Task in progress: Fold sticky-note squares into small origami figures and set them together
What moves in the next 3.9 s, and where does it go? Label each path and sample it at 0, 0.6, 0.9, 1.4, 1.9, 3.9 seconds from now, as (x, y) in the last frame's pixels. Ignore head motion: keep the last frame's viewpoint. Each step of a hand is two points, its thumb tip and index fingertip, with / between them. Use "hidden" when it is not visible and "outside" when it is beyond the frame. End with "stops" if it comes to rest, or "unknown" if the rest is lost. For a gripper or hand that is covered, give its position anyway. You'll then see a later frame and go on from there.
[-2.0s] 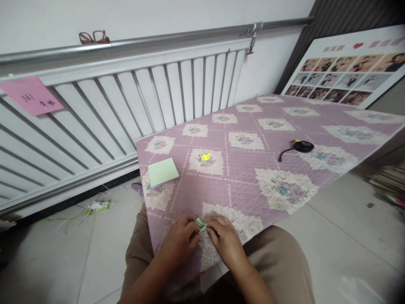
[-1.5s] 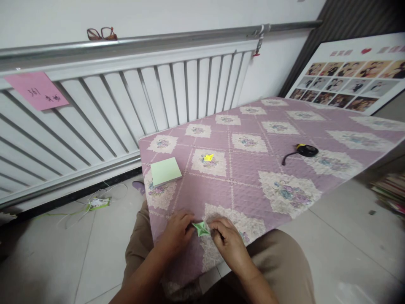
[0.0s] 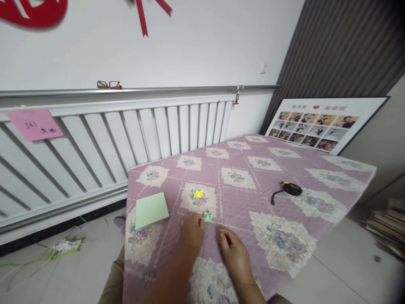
small green origami figure: (208, 217) (212, 215) (212, 214) (213, 201) (210, 184) (207, 188)
left hand: (200, 221)/(202, 221) (192, 226)/(193, 218) (193, 225)/(194, 217) (192, 226)/(194, 216) (193, 228)/(194, 218) (149, 221)/(153, 216)
right hand: (222, 233)/(219, 231) (221, 218)/(218, 213) (218, 215)/(214, 212) (217, 201)/(215, 204) (214, 186)/(211, 187) (194, 248)/(193, 236)

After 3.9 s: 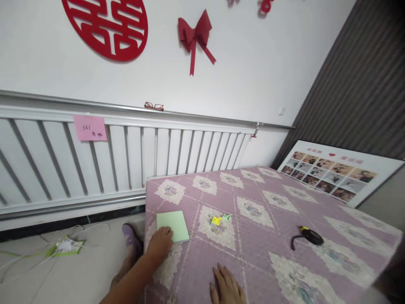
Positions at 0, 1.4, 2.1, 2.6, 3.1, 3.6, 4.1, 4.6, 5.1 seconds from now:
light green paper sheet: (173, 225) (173, 226) hidden hidden outside outside outside stops
left hand: (170, 241)/(173, 237) (170, 224)/(168, 220) unknown
right hand: (215, 283)/(213, 269) (215, 284)/(213, 269) (223, 288)/(219, 272) outside/(213, 296) outside outside outside outside outside

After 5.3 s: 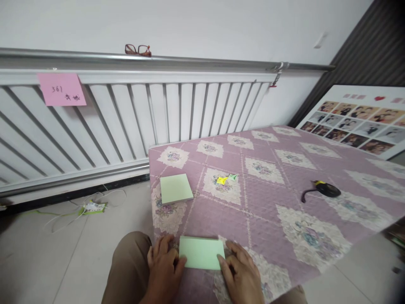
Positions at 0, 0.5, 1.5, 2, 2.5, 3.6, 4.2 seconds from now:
left hand: (178, 258)/(178, 264) (180, 255)/(177, 263) (180, 254)/(178, 261) (180, 255)/(177, 263) (179, 254)/(177, 259) (196, 277)/(205, 262) outside/(206, 262)
right hand: (221, 257)/(222, 263) (220, 254)/(222, 261) (219, 253)/(223, 260) (220, 254)/(224, 264) (220, 254)/(224, 264) (219, 254)/(223, 260) (221, 253)/(223, 254)

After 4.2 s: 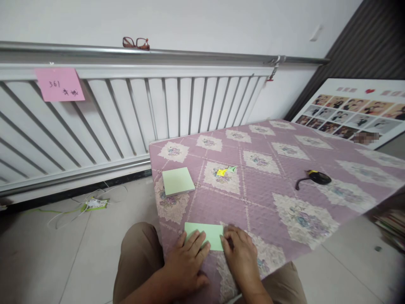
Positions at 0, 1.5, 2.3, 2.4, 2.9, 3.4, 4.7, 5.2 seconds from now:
light green paper sheet: (204, 235) (204, 236) (204, 238) (204, 237) (206, 237) (205, 262) (210, 253) (210, 251)
left hand: (207, 280)/(210, 244) (181, 267)/(188, 249) (179, 264)/(186, 252) (180, 263)/(185, 251) (185, 246)/(187, 247) (196, 303)/(202, 288) (197, 263)/(197, 268) (199, 256)/(196, 265)
right hand: (224, 235)/(225, 237) (208, 267)/(205, 249) (199, 252)/(195, 246) (200, 250)/(196, 245) (200, 250)/(198, 251) (217, 271)/(211, 271) (223, 268)/(219, 266) (222, 260)/(221, 264)

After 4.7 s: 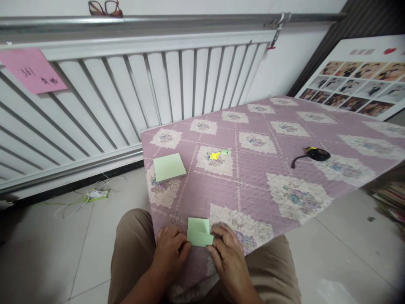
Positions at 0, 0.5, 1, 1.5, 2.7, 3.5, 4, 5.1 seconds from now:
left hand: (187, 241)/(186, 246) (188, 236)/(186, 243) (189, 234)/(185, 242) (190, 235)/(185, 241) (189, 234)/(186, 237) (203, 248)/(200, 244) (185, 252)/(192, 247) (190, 252)/(195, 246)
right hand: (211, 245)/(207, 243) (211, 238)/(209, 241) (209, 234)/(211, 243) (209, 233)/(212, 244) (209, 234)/(212, 241) (212, 252)/(204, 240) (204, 262)/(201, 245) (213, 240)/(211, 233)

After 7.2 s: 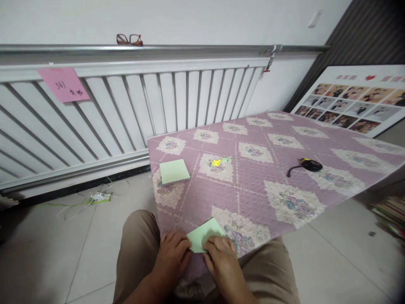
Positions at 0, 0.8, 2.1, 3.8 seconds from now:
left hand: (186, 247)/(191, 247) (187, 236)/(185, 239) (189, 233)/(183, 234) (201, 247)/(207, 241)
right hand: (206, 251)/(202, 248) (205, 240)/(208, 250) (205, 237)/(209, 248) unknown

